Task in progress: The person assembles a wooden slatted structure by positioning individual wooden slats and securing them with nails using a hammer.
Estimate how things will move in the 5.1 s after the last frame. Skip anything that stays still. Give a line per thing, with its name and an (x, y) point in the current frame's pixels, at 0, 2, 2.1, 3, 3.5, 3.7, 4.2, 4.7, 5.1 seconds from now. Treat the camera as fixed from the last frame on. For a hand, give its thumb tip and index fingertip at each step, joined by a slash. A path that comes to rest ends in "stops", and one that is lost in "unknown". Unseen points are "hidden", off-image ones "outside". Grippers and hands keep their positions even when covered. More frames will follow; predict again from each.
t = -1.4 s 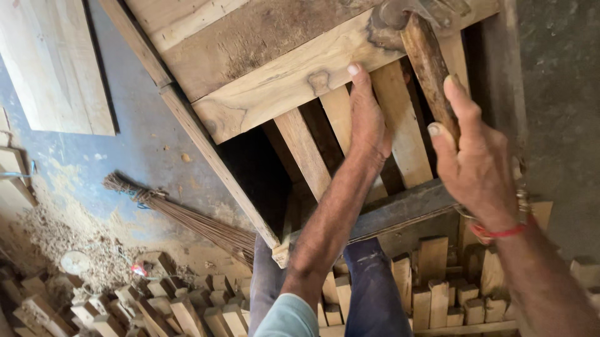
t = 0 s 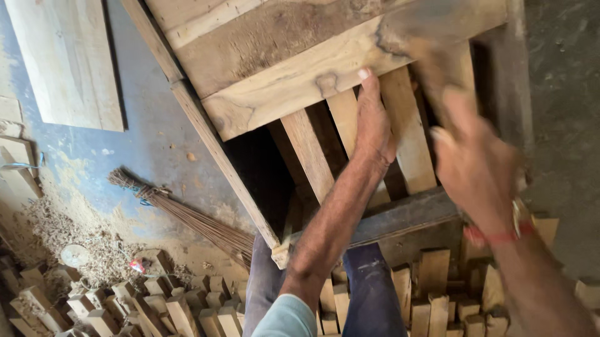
claw hammer with wooden handle: (433, 67) (486, 144) (492, 141) (307, 278) (269, 287) (274, 290) (295, 308) stops
right hand: (432, 123)/(453, 77) (458, 199)/(490, 202) (463, 198)/(494, 201) outside/(313, 325) outside/(282, 320) outside/(287, 319) outside/(315, 331) outside outside/(312, 334)

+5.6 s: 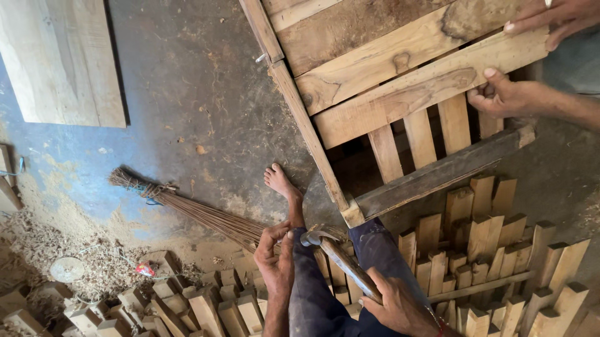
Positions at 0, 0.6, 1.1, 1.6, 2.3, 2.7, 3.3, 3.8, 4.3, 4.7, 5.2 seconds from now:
claw hammer with wooden handle: (344, 261) (351, 260) (350, 260) (351, 261) (352, 263) (352, 265) (353, 266) (356, 268) (350, 266) (348, 267) (387, 241)
left hand: (290, 234)/(289, 231) (294, 231)/(293, 228) (296, 230)/(295, 227) (299, 228)/(298, 225) (297, 225)/(296, 222) (298, 225)/(297, 221) (297, 223)/(297, 220) (318, 145)/(314, 141) (316, 123)/(312, 124) (300, 115)/(296, 111) (331, 141)/(328, 133)
right hand: (363, 299)/(367, 279) (366, 298)/(371, 274) (369, 298)/(374, 283) (370, 297)/(375, 282) (371, 302)/(375, 279) (371, 304)/(375, 278) (371, 304)/(375, 283) (373, 305)/(377, 282) (369, 305)/(374, 284) (366, 304)/(371, 282) (393, 279)/(401, 267)

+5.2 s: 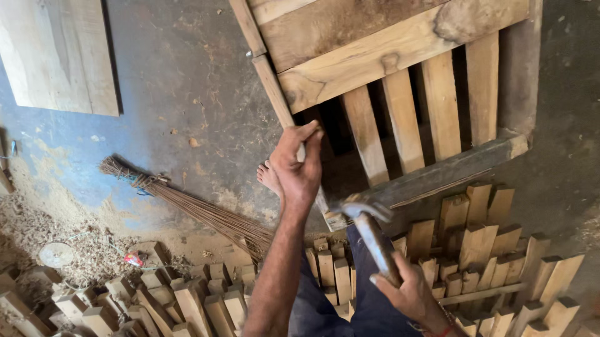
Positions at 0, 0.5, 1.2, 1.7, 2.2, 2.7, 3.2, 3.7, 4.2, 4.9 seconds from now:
claw hammer with wooden handle: (373, 240) (427, 204) (421, 113) (419, 118) (407, 113) (430, 119) (430, 114) (462, 118) (398, 104) (440, 114)
left hand: (316, 133)/(313, 124) (370, 71)/(369, 65) (365, 78)/(364, 73) (363, 78)/(361, 73) (364, 75)/(360, 69) (340, 108)/(340, 98) (337, 75)/(335, 74) (336, 74)/(325, 68) (332, 73)/(326, 72) (332, 68)/(320, 65)
right hand: (376, 278)/(385, 267) (418, 246)/(429, 239) (413, 164)/(439, 129) (412, 159)/(430, 132) (408, 157)/(426, 128) (421, 173)/(448, 144) (421, 166)/(436, 142) (427, 167)/(439, 154) (417, 152)/(424, 139) (417, 152)/(432, 129)

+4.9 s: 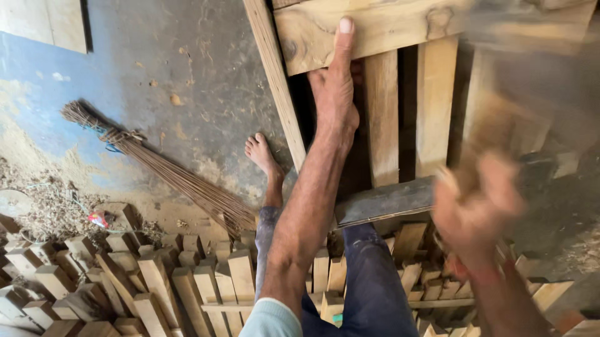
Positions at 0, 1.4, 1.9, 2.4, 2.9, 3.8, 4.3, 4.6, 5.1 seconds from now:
claw hammer with wooden handle: (492, 117) (578, 102) (569, 101) (567, 100) (575, 96) (560, 106) (465, 58) (429, 54) (453, 59)
left hand: (345, 24)/(331, 20) (367, 21)/outside outside unknown
right hand: (442, 163)/(476, 139) (515, 151)/(537, 152) (507, 148)/(533, 147) (508, 144)/(535, 145) (510, 148)/(539, 149) (500, 157)/(524, 156) (435, 141)/(488, 99) (424, 128)/(459, 79) (429, 128)/(464, 86)

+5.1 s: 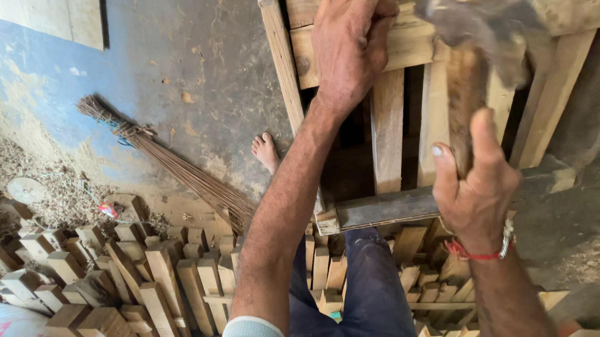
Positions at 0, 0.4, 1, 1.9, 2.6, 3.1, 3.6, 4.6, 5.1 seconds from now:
claw hammer with wooden handle: (467, 84) (481, 98) (452, 78) (497, 96) (535, 140) (432, 67) (517, 100) (573, 111) (552, 125)
left hand: (384, 20)/(387, 9) (388, 91)/(357, 52) (369, 43)/(343, 43) (367, 36)/(355, 31) stops
right hand: (442, 146)/(477, 110) (451, 164)/(497, 137) (447, 143)/(473, 109) (454, 144)/(474, 122) (465, 154)/(490, 140) (443, 133)/(471, 93) (444, 139)/(459, 90) (514, 150)/(535, 153) (504, 157)/(520, 156)

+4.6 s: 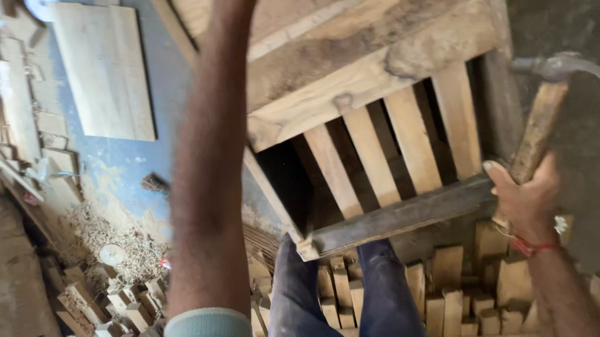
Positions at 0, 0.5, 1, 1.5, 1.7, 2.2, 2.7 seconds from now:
claw hammer with wooden handle: (542, 117) (527, 133) (523, 131) (523, 131) (522, 133) (519, 133) (515, 135)
right hand: (492, 165)/(517, 165) (482, 174)/(504, 170) (479, 171)/(500, 168) (479, 173)/(500, 169) (478, 173)/(499, 169) stops

